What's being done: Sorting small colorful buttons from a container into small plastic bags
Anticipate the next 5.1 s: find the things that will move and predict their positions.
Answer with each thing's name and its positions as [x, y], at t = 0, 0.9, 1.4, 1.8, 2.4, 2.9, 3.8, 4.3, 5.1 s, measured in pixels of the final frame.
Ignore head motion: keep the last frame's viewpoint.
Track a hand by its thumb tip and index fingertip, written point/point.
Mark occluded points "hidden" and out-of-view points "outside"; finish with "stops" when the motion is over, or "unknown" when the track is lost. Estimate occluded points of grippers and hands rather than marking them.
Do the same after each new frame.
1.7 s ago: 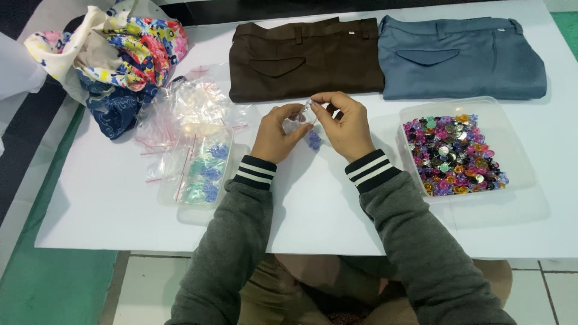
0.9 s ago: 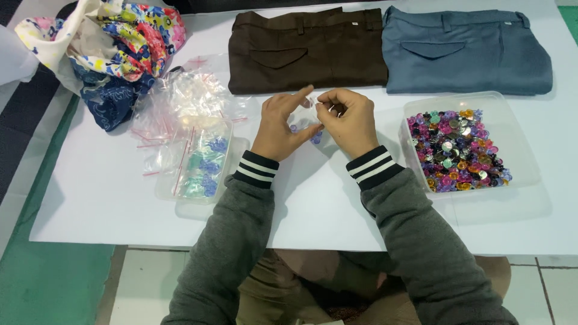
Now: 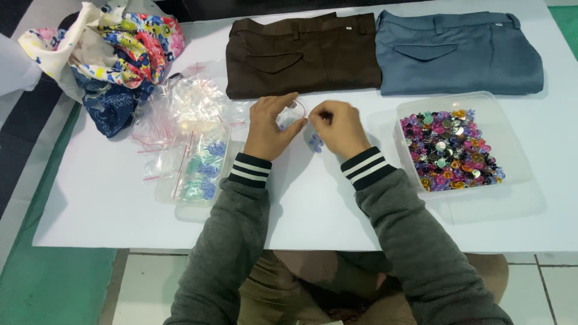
small clear zip bag: [290, 116] [295, 115] [289, 112] [291, 112] [294, 115] [296, 115] [289, 110] [293, 112] [312, 107]
translucent blue button: [310, 118] [314, 95] hidden hidden hidden hidden hidden hidden hidden
translucent blue button: [315, 139] [315, 139] [315, 139] [314, 133] [323, 109] hidden hidden hidden hidden
small bunch of blue buttons: [315, 146] [315, 146] [315, 146] [315, 146] [315, 146] [315, 146] [314, 144] [322, 121] hidden
left hand: [305, 121]/[297, 95] [312, 122]/[302, 97] [305, 115]/[293, 91] [307, 116]/[294, 94] [312, 118]/[300, 95] [313, 120]/[302, 96] [307, 111]/[292, 88] [311, 115]/[297, 90] [314, 117]/[315, 90]
right hand: [314, 118]/[311, 115] [318, 95]/[315, 93] [315, 121]/[315, 113] [315, 138]/[314, 129] [325, 113]/[323, 108] [328, 130]/[325, 123] [321, 133]/[322, 121] [325, 123]/[322, 120] [326, 115]/[321, 116]

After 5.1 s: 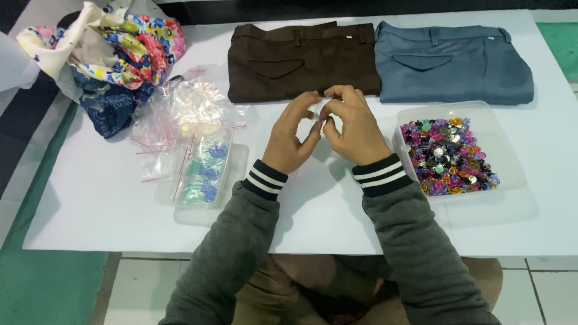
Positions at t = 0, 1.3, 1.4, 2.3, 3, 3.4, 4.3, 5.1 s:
small clear zip bag: [317, 113] [311, 131] [310, 131] [314, 133] [311, 133] [314, 140] [318, 121] [267, 128]
left hand: [319, 122]/[321, 96] [296, 132]/[293, 136] [298, 134]/[293, 135] [301, 133]/[305, 130] [318, 143]/[309, 126] [311, 132]/[315, 108] [303, 120]/[302, 114] [266, 137]/[262, 116]
right hand: [330, 120]/[325, 122] [330, 126]/[326, 125] [325, 126]/[321, 123] [321, 128]/[317, 120] [329, 127]/[331, 130] [320, 124]/[319, 121] [320, 129]/[322, 106] [302, 129]/[304, 102]

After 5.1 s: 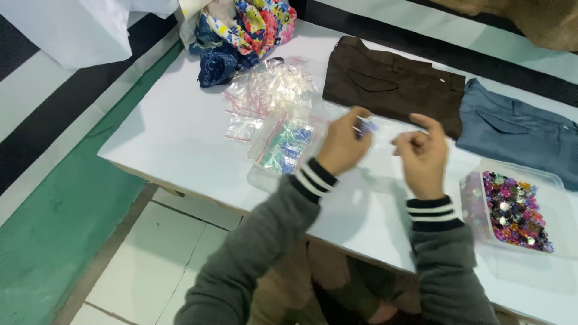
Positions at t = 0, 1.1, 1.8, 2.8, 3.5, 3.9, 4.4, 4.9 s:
small clear zip bag: [364, 127] [294, 130] stops
left hand: [368, 135]/[369, 116] [337, 141]/[344, 132] [443, 169]/[443, 149] [504, 185]/[505, 175] [490, 205]/[493, 199] [493, 187]/[502, 184] [493, 177]/[506, 175] [486, 178]/[496, 177]
right hand: [400, 139]/[414, 116] [350, 140]/[352, 123] [411, 251]/[425, 218] [510, 191]/[494, 190] [552, 190]/[533, 193] [556, 189]/[539, 183] [532, 188]/[530, 175] [521, 189]/[515, 181]

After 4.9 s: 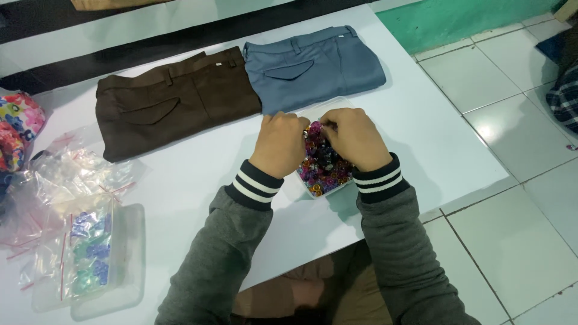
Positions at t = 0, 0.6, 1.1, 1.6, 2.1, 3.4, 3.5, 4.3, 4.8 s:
left hand: [296, 138]/[304, 130] [310, 118]/[309, 112] [310, 152]/[307, 151] [301, 147]/[306, 143] [329, 162]/[327, 157] [324, 117]/[325, 117] [321, 113]/[321, 112] [300, 134]/[306, 126] [296, 133]/[302, 130]
right hand: [325, 129]/[319, 124] [308, 126]/[318, 79] [325, 138]/[323, 116] [332, 104]/[326, 104] [343, 100]/[336, 113] [328, 120]/[324, 112] [322, 123]/[322, 113] [331, 128]/[319, 116] [328, 133]/[320, 127]

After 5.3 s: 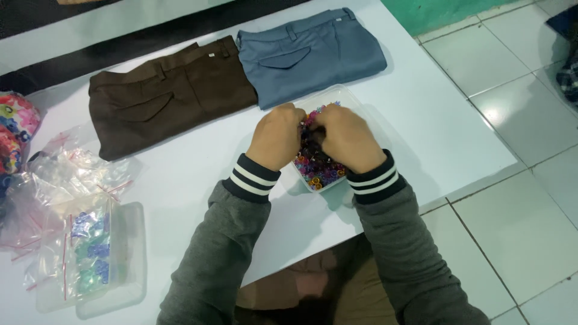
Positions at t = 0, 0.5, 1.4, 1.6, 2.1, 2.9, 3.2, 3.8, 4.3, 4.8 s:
left hand: [293, 126]/[300, 123] [306, 123]/[311, 106] [212, 162]/[205, 155] [213, 162]/[209, 156] [210, 166]/[207, 151] [211, 163]/[210, 155] [206, 162]/[201, 148] [194, 165]/[195, 177] [188, 162]/[151, 144] [189, 161]/[177, 148]
right hand: [321, 135]/[314, 128] [325, 123]/[315, 112] [286, 123]/[287, 118] [216, 183]/[218, 180] [215, 168]/[214, 152] [222, 160]/[215, 152] [225, 166]/[220, 142] [225, 184]/[242, 193] [218, 189]/[210, 168] [224, 189]/[224, 183]

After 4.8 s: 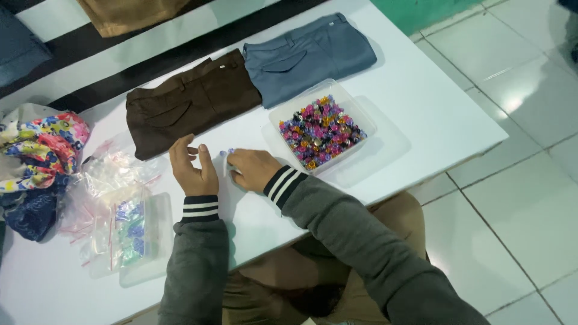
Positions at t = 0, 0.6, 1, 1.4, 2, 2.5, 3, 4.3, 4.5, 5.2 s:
left hand: [200, 145]/[191, 136] [318, 135]/[327, 123] [325, 124]/[328, 116] [294, 101]/[295, 95] [291, 116]/[293, 107] [289, 118]/[295, 113] [297, 137]/[302, 134] [298, 126]/[304, 121] [296, 126]/[303, 120] [304, 113]/[313, 102]
right hand: [233, 173]/[232, 168] [240, 179]/[242, 173] [263, 163]/[262, 153] [260, 181]/[261, 168] [267, 190]/[259, 186] [306, 136]/[312, 122] [334, 115]/[327, 109] [325, 114]/[319, 108] [315, 118]/[312, 109] [311, 113]/[307, 105]

